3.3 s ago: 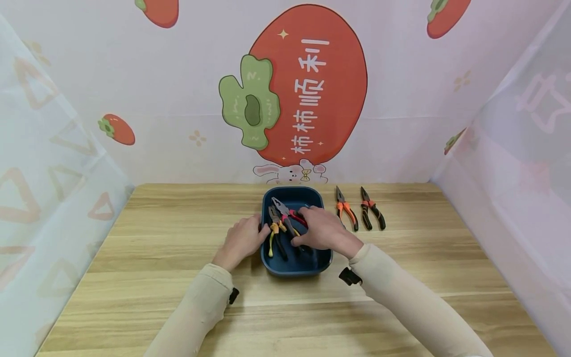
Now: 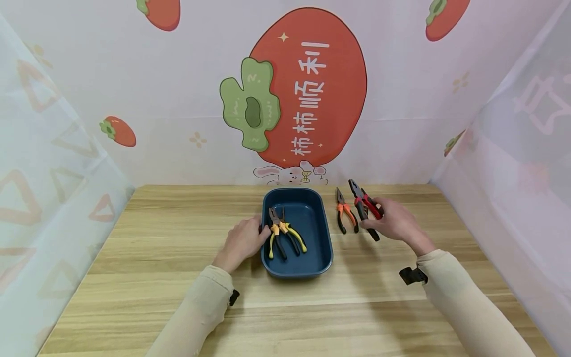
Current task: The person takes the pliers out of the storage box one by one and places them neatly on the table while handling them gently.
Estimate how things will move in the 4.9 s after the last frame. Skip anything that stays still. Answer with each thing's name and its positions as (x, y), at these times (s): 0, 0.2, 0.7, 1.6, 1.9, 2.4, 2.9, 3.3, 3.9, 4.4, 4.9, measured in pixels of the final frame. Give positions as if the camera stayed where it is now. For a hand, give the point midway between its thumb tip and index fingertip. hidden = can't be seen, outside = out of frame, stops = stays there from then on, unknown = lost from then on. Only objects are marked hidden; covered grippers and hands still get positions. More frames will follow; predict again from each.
red and black pliers: (364, 201) (369, 201) (379, 201) (393, 201) stops
right hand: (362, 215) (365, 214) (376, 210) (389, 212) (391, 214) stops

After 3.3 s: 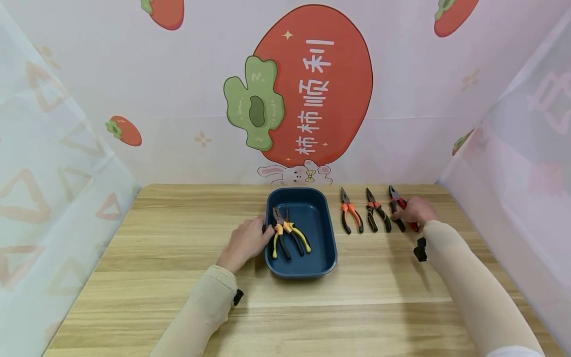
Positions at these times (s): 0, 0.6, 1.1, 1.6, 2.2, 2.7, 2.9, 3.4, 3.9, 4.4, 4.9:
right hand: (396, 219) (397, 219) (397, 219) (400, 216) (398, 205) (379, 203) (371, 203) (358, 205) (346, 205) (333, 210) (319, 215)

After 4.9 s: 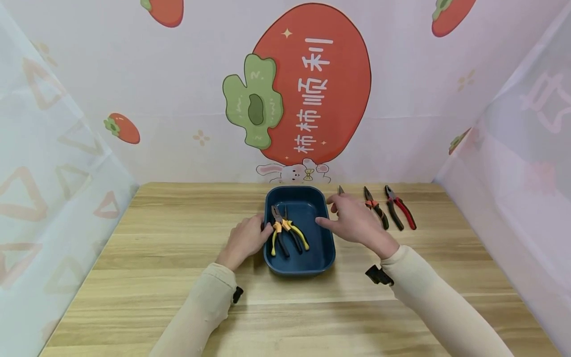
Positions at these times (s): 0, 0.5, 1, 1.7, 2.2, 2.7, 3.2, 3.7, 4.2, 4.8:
right hand: (318, 213) (304, 215) (290, 218) (282, 233) (277, 236) (277, 238) (277, 242) (279, 245) (282, 243) (285, 235)

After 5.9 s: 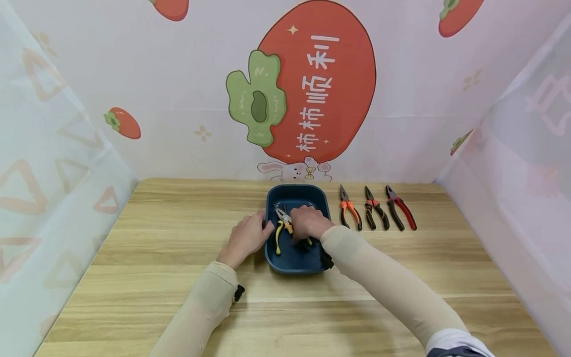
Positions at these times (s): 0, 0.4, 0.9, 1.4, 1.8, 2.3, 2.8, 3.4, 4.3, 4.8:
black pliers with light orange collars: (291, 226) (291, 227) (287, 232) (286, 236) (286, 237) (286, 237) (290, 230) (292, 227) (292, 220) (292, 219)
right hand: (289, 238) (291, 229) (293, 233) (286, 243) (281, 247) (285, 250) (288, 238) (290, 236) (289, 231) (291, 230)

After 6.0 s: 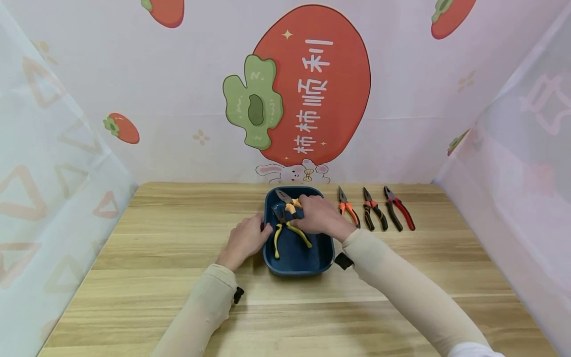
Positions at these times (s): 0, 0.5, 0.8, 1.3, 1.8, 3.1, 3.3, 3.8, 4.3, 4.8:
black pliers with light orange collars: (294, 205) (304, 202) (311, 202) (332, 203) (360, 202) (425, 205) stops
right hand: (291, 215) (301, 211) (308, 210) (330, 210) (358, 210) (420, 215) (423, 216) (422, 215) (424, 215) (421, 209)

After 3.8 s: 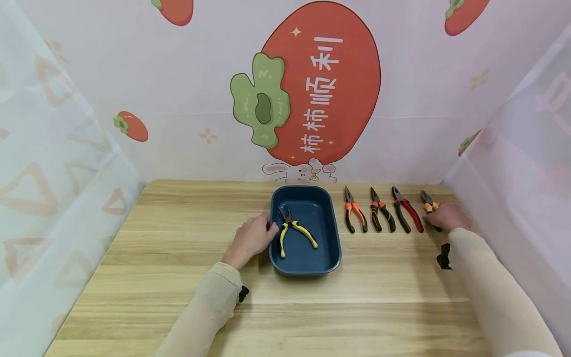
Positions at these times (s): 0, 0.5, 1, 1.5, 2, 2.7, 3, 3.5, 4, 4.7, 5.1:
blue storage box: (305, 231) (305, 231) (305, 231) (304, 231) (293, 233) (281, 233) stops
yellow-handled pliers: (291, 225) (291, 225) (291, 225) (291, 225) (281, 226) (270, 226) stops
left hand: (268, 228) (269, 228) (271, 226) (270, 228) (260, 228) (248, 228) stops
right hand: (431, 217) (433, 216) (430, 210) (407, 211) (387, 218) (355, 227) (336, 227) (297, 222) (277, 214) (265, 224) (260, 236)

